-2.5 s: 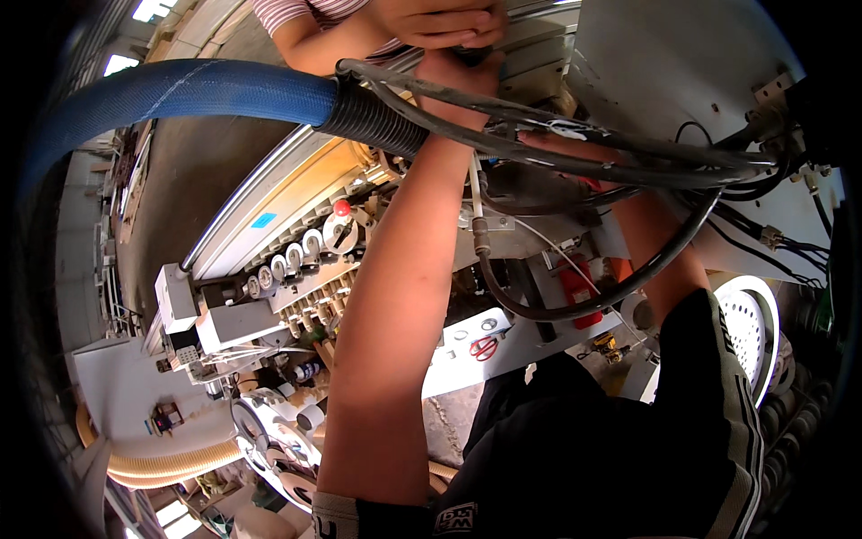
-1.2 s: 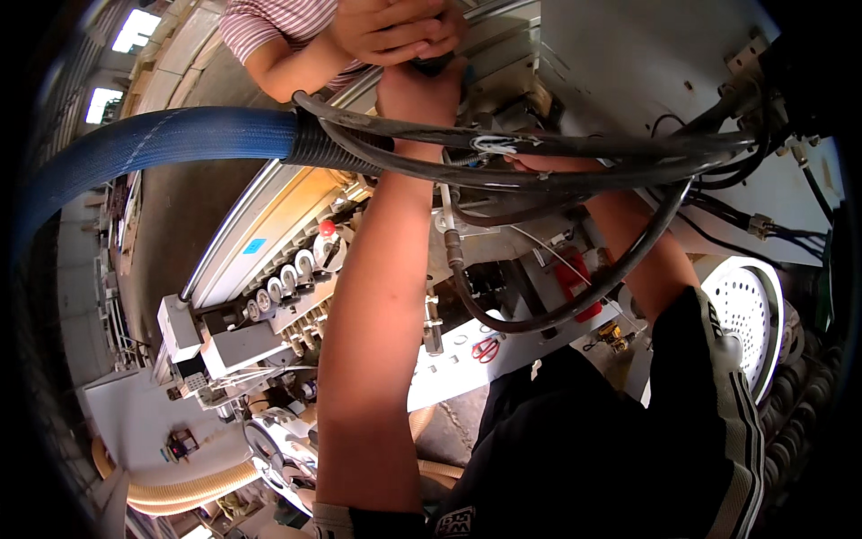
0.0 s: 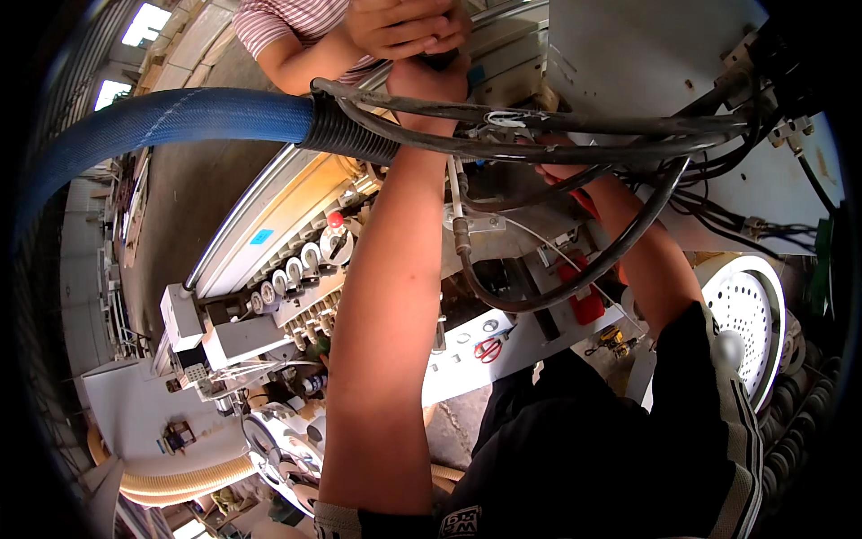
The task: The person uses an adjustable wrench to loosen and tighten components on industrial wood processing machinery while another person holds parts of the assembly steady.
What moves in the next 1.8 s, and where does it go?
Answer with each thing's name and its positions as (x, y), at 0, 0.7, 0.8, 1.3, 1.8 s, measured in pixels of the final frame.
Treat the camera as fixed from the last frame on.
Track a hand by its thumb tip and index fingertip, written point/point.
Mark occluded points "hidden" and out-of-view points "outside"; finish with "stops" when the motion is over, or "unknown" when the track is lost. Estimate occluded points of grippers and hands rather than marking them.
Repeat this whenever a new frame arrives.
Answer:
red-handled adjustable wrench: (559, 177) (539, 153) (539, 154) (478, 213) (550, 168)
left hand: (474, 61)/(427, 17) (477, 62)/(438, 32) (478, 59)/(438, 32) stops
right hand: (522, 146)/(527, 158) (511, 138)/(516, 145) (510, 138)/(514, 145) (465, 174)/(466, 182) (510, 147)/(522, 159)

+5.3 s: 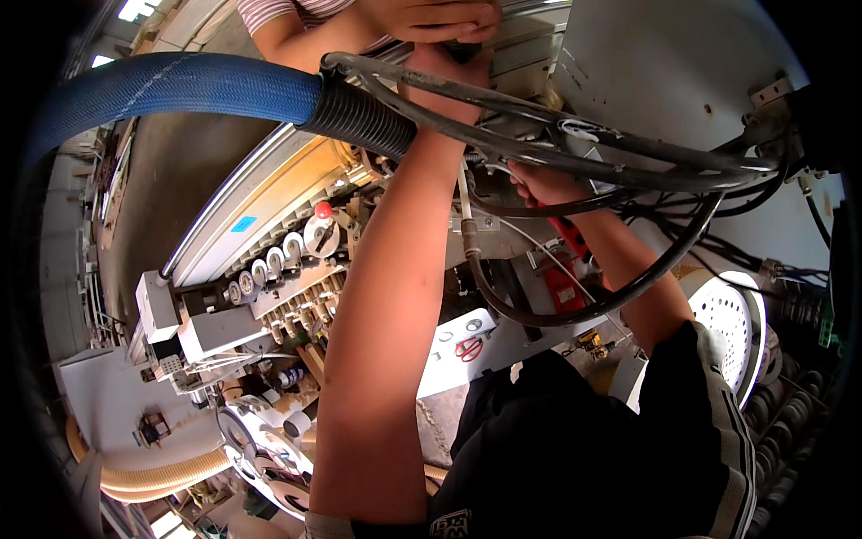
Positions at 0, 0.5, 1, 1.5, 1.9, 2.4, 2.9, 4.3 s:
red-handled adjustable wrench: (541, 202) (544, 159) (509, 224) (549, 154) (526, 188) (522, 223) (552, 149) (545, 153)
right hand: (506, 163)/(515, 185) (510, 135)/(520, 152) (491, 176)/(489, 193) (528, 142)/(528, 156) (497, 148)/(498, 161) (497, 175)/(500, 190) (527, 138)/(532, 150) (541, 128)/(519, 135)

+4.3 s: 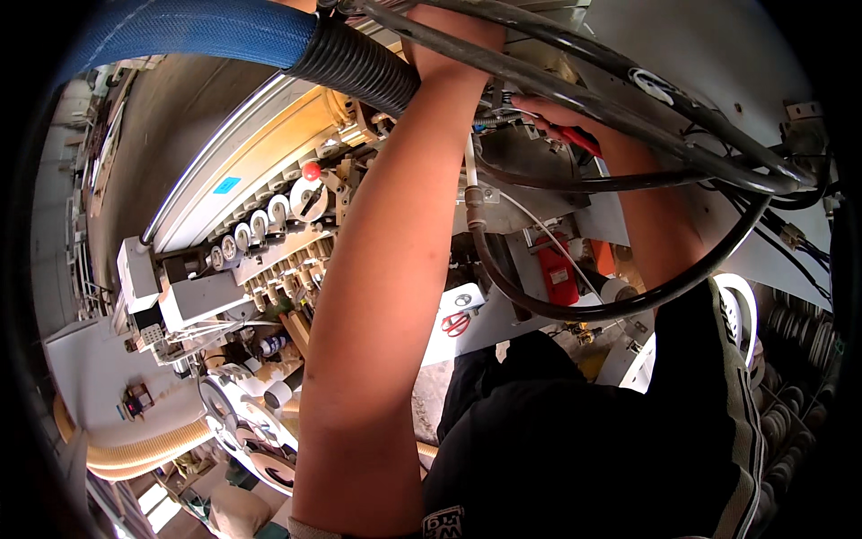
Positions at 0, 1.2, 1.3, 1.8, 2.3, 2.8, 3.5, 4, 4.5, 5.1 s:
red-handled adjustable wrench: (555, 128) (568, 131) (566, 129) (477, 183) (558, 268) (554, 323) (524, 357) (524, 344) (539, 338) (541, 329)
left hand: (502, 1)/outside (496, 9)/outside (499, 7)/outside (500, 6)/outside (507, 17)/outside (426, 316)/(429, 308) (522, 390)/(527, 383) (532, 404)/(532, 394) (540, 400)/(536, 386) (537, 393)/(528, 378)
right hand: (554, 102)/(529, 107) (529, 105)/(535, 121) (534, 104)/(537, 118) (477, 128)/(468, 143) (552, 230)/(546, 249) (543, 292)/(542, 314) (521, 330)/(508, 348) (536, 321)/(510, 345) (557, 315)/(531, 340) (557, 306)/(536, 333)

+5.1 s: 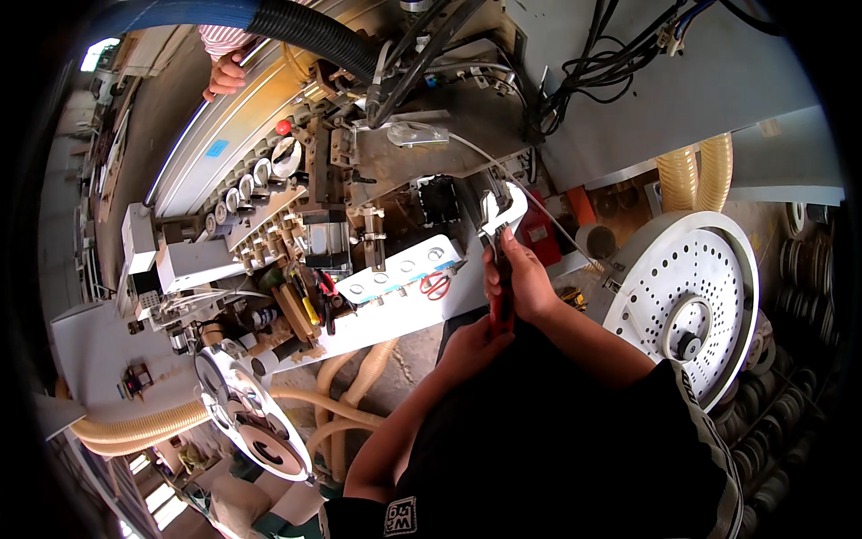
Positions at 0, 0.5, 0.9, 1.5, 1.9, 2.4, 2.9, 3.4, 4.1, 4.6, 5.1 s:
red-handled adjustable wrench: (501, 263) (510, 264) (502, 266) (480, 248) (498, 163) (495, 98) (492, 85) (481, 98) (483, 103) (480, 93) (485, 85)
left hand: (508, 340)/(500, 326) (503, 333)/(500, 321) (498, 331)/(500, 317) (495, 300)/(502, 299) (424, 243)/(420, 229) (358, 212)/(352, 209) (367, 209)/(356, 205) (366, 198)/(353, 198) stops
right hand: (508, 230)/(489, 259) (514, 228)/(496, 257) (500, 229)/(487, 260) (478, 213)/(467, 241) (471, 123)/(478, 149) (452, 62)/(474, 91) (452, 56)/(471, 81) (452, 68)/(461, 88) (455, 65)/(466, 89) (438, 60)/(459, 79) (442, 53)/(466, 82)

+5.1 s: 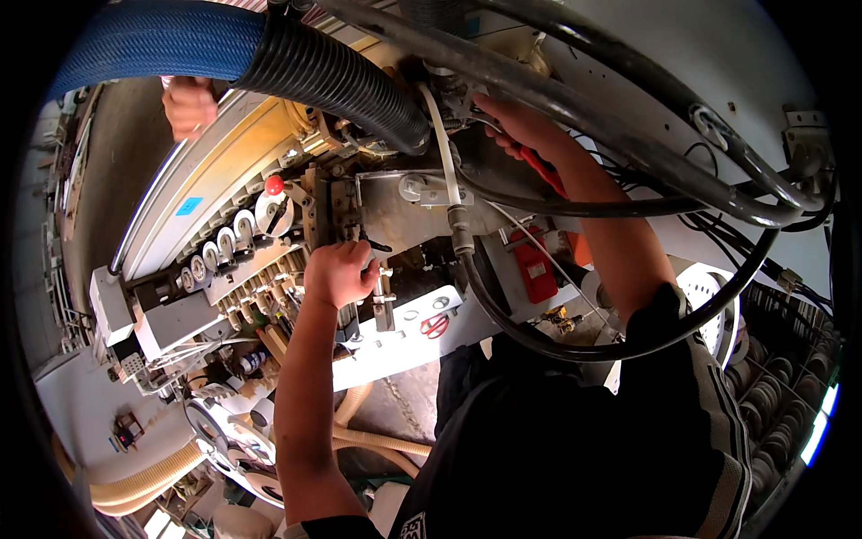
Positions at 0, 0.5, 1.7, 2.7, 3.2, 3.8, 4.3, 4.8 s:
red-handled adjustable wrench: (517, 141) (519, 139) (534, 140) (521, 192) (538, 127) (481, 199) (530, 139) (458, 186)
right hand: (471, 96)/(494, 133) (474, 98)/(499, 133) (493, 102)/(509, 127) (489, 144)/(495, 169) (489, 97)/(510, 119) (466, 136)/(460, 157) (490, 106)/(506, 131) (449, 124)/(441, 139)

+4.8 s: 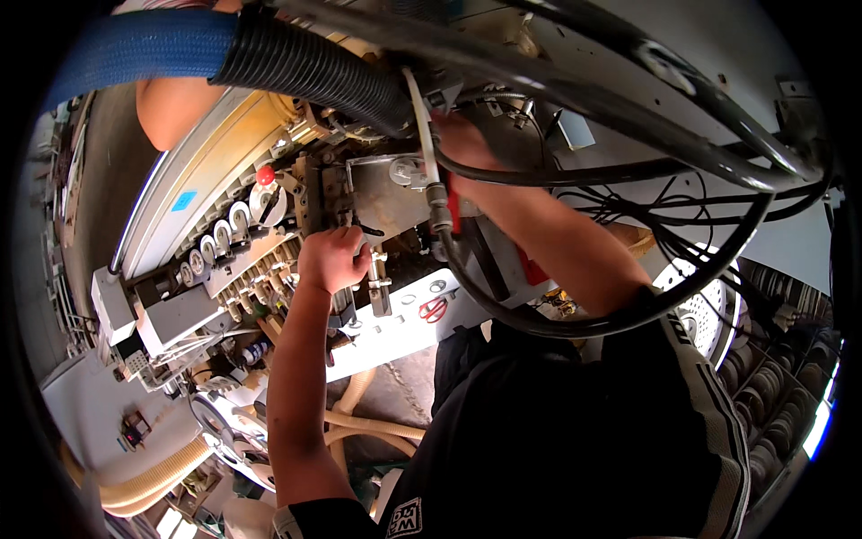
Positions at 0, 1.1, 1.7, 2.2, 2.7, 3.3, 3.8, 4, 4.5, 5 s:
red-handled adjustable wrench: (448, 168) (499, 133) (502, 182) (528, 112) (445, 172) (514, 145) (494, 156) (435, 172) (520, 148) (503, 139)
right hand: (437, 107)/(430, 122) (459, 93)/(465, 115) (470, 123)/(471, 143) (482, 80)/(502, 105) (430, 113)/(427, 129) (474, 100)/(485, 126) (461, 101)/(465, 123) (434, 115)/(428, 130) (482, 101)/(493, 128) (465, 96)/(473, 119)

